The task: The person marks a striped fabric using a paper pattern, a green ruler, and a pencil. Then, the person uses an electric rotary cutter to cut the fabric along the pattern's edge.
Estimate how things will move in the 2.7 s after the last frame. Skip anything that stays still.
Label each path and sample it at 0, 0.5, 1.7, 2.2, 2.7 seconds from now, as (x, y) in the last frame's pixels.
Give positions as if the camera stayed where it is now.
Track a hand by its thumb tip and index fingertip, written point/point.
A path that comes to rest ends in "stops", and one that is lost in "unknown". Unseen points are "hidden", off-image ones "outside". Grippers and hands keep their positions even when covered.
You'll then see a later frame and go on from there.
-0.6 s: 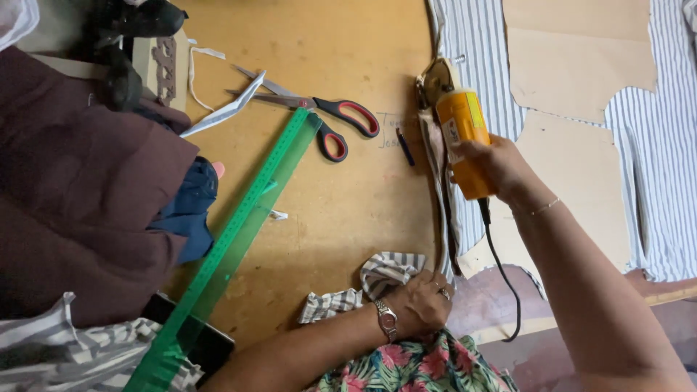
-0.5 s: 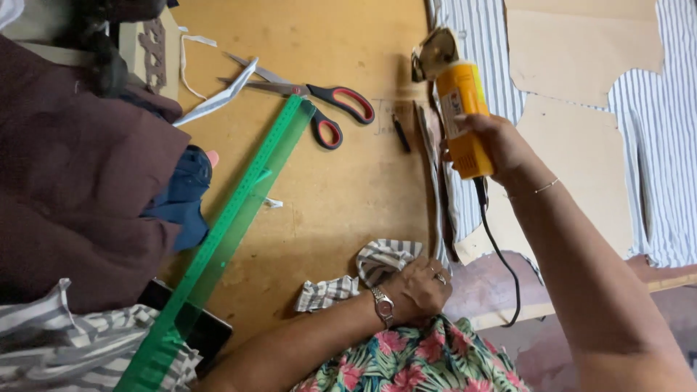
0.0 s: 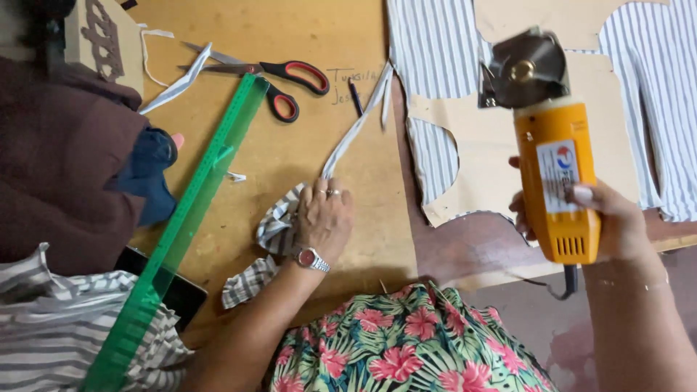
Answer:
yellow electric rotary cutter: (550, 158) (594, 328) outside outside outside
left hand: (346, 200)/(348, 199) (438, 193)/(434, 147) (525, 229)/(522, 196) (522, 218)/(519, 190) (594, 166)/(607, 133)
right hand: (572, 196)/(512, 167) (608, 360)/(566, 316) outside/(675, 371) outside outside

